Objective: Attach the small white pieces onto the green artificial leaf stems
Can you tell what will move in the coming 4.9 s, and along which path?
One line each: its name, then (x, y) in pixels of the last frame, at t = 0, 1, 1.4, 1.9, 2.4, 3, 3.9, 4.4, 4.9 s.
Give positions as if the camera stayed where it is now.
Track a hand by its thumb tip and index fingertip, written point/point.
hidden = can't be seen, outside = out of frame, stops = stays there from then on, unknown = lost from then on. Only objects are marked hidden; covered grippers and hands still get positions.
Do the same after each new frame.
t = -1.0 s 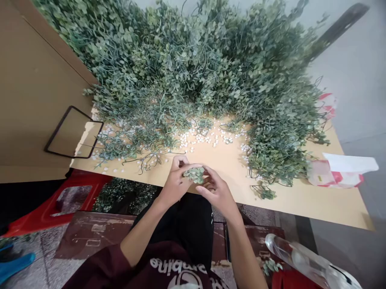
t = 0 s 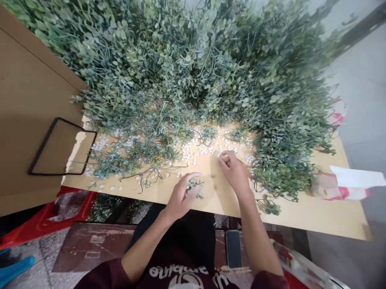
green artificial leaf sprig: (195, 187) (198, 206) (197, 208) (196, 207) (197, 206) (197, 204) (197, 195) (199, 193) (202, 195)
left hand: (196, 186)/(199, 177) (202, 195)/(205, 197) (202, 198)/(200, 203) (202, 197)/(197, 203) (202, 197)/(199, 203) (203, 195)/(204, 204) (204, 193)/(205, 191) (205, 191)/(205, 187) (200, 187)/(200, 185)
right hand: (220, 160)/(221, 157) (209, 191)/(207, 191) (208, 194)/(206, 193) (208, 192)/(207, 194) (207, 191)/(207, 193) (207, 190)/(206, 193) (214, 179)/(211, 174) (219, 158)/(219, 159) (215, 194)/(212, 190)

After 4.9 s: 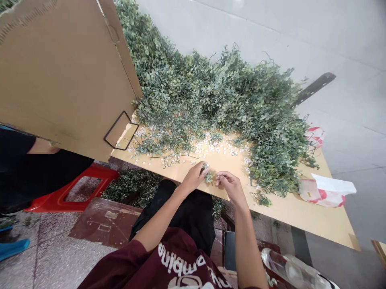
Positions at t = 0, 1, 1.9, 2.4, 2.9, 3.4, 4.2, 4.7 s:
green artificial leaf sprig: (209, 176) (205, 175) (205, 175) (205, 177) (205, 177) (205, 174) (197, 166) (197, 168)
left hand: (209, 168)/(208, 169) (211, 173)/(213, 171) (211, 173)/(208, 177) (210, 173)/(211, 176) (210, 174)/(211, 176) (208, 172)/(209, 175) (200, 163)/(197, 163) (200, 163)/(197, 164)
right hand: (219, 175)/(217, 175) (218, 174)/(216, 170) (216, 175)/(213, 175) (215, 174)/(212, 176) (214, 173)/(212, 176) (212, 174)/(211, 175) (220, 152)/(218, 152) (215, 173)/(213, 172)

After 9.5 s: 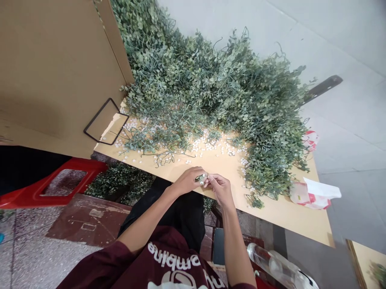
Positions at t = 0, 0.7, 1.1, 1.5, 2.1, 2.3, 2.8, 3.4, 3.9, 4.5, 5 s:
small green artificial leaf sprig: hidden hidden hidden hidden hidden hidden (309, 190) (225, 172) stops
long green artificial leaf sprig: hidden hidden hidden hidden hidden hidden hidden hidden (306, 166) (204, 221) (193, 213)
left hand: (204, 180)/(205, 182) (205, 179)/(204, 183) (202, 178)/(203, 181) (203, 177)/(202, 181) (137, 192)/(121, 183) (130, 194)/(118, 184) (160, 199)/(163, 188) (208, 228)/(217, 218) (202, 223)/(209, 214) (194, 214)/(202, 202) (186, 204)/(186, 195)
right hand: (210, 177)/(206, 179) (209, 177)/(205, 179) (209, 176)/(204, 177) (210, 176)/(206, 179) (277, 164)/(283, 157) (278, 161)/(277, 158) (321, 199)/(321, 195) (233, 188)/(230, 185) (313, 169)/(306, 166) (198, 208)/(193, 210) (189, 212)/(185, 222)

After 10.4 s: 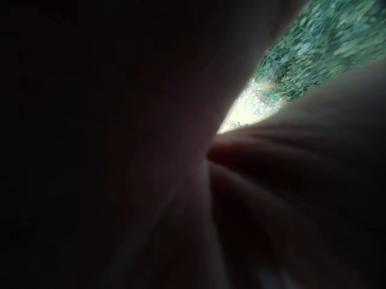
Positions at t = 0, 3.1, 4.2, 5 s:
long green artificial leaf sprig: hidden hidden (188, 129) (180, 175)

